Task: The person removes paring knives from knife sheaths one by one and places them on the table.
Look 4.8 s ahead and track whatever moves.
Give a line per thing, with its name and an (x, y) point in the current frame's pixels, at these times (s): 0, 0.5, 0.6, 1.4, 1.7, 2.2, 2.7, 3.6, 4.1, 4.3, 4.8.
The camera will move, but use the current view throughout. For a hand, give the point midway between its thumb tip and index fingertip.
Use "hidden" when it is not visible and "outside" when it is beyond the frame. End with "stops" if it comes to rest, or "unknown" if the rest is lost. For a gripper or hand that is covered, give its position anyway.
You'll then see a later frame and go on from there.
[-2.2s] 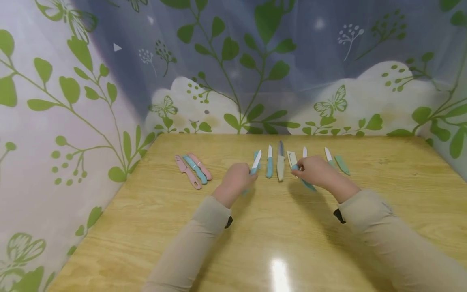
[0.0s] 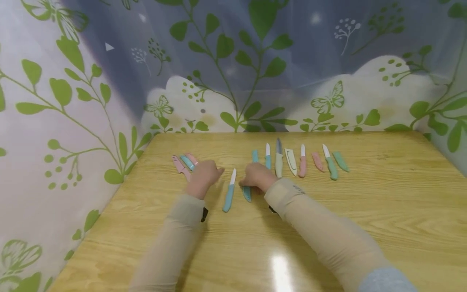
pink-handled paring knife with white blade: (196, 162) (196, 162) (196, 162) (196, 161) (196, 161) (199, 159) (206, 157) (216, 151) (236, 152) (246, 159) (270, 173)
small pink knife sheath: (192, 158) (192, 158) (192, 158) (192, 158) (192, 157) (197, 154) (207, 153) (224, 144) (251, 146) (258, 154) (279, 172)
left hand: (221, 175) (205, 147) (203, 146) (200, 159) (196, 165) (205, 166) (208, 160) (215, 156) (235, 156) (247, 160) (267, 173)
right hand: (246, 182) (245, 182) (245, 182) (245, 183) (245, 183) (245, 184) (245, 184) (248, 177) (261, 157) (262, 160) (274, 171)

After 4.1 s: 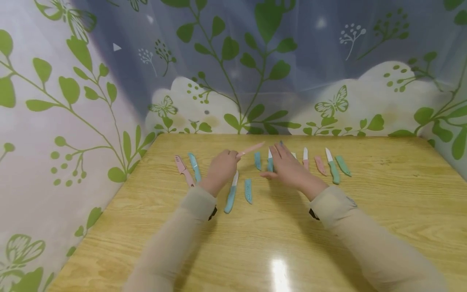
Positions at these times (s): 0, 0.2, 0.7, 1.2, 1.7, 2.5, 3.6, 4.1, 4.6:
pink-handled paring knife with white blade: (242, 153) (251, 160) (272, 176) (280, 183) (283, 187) stops
small pink knife sheath: (255, 148) (261, 156) (282, 174) (291, 182) (293, 187) (293, 187) hidden (295, 188) (295, 188)
left hand: (238, 157) (250, 161) (270, 175) (278, 183) (282, 185) stops
right hand: (264, 159) (265, 162) (276, 173) (285, 181) (285, 186) (286, 185) unknown

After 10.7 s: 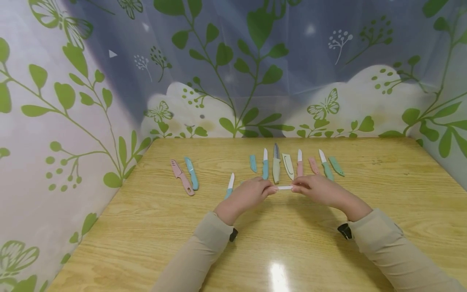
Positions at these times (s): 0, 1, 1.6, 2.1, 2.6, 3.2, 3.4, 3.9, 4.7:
pink-handled paring knife with white blade: (278, 188) (278, 188) (278, 188) (277, 188) (277, 187) (276, 188) (276, 187) (276, 188) (262, 175)
small pink knife sheath: (295, 188) (296, 188) (296, 188) (296, 188) (298, 187) (299, 188) (299, 187) (300, 187) (305, 183)
left hand: (273, 189) (274, 189) (273, 189) (273, 189) (272, 188) (272, 188) (272, 188) (270, 187) (259, 180)
right hand: (288, 186) (289, 185) (289, 185) (290, 186) (290, 184) (291, 185) (291, 185) (294, 185) (298, 181)

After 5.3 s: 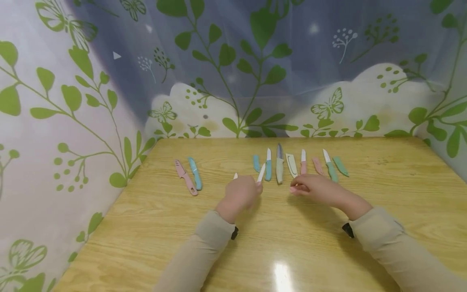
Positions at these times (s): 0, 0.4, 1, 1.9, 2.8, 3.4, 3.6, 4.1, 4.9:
pink-handled paring knife with white blade: (259, 182) (259, 189) (264, 197) (265, 201) stops
small pink knife sheath: (295, 189) (281, 202) (283, 207) (286, 211) stops
left hand: (256, 190) (256, 202) (261, 203) (262, 207) (234, 162) (193, 154) (188, 159) (187, 170) (189, 186)
right hand: (289, 188) (279, 199) (279, 206) (281, 211) stops

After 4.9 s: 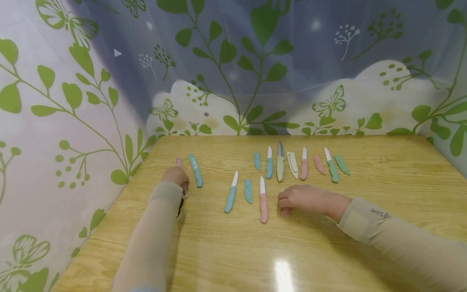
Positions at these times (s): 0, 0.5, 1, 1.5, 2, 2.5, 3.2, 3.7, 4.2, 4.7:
large pink knife with slotted pink sheath: (182, 177) (176, 171) (171, 161) (179, 153) (208, 149) (243, 154) (277, 177) (287, 185) (291, 189) (290, 189)
left hand: (190, 183) (180, 171) (176, 157) (186, 154) (214, 152) (244, 157) (274, 179) (284, 187) stops
right hand: (281, 210) (282, 209) (281, 210) (281, 210) (281, 210) (281, 206) (291, 174) (293, 183) (290, 188) (291, 187)

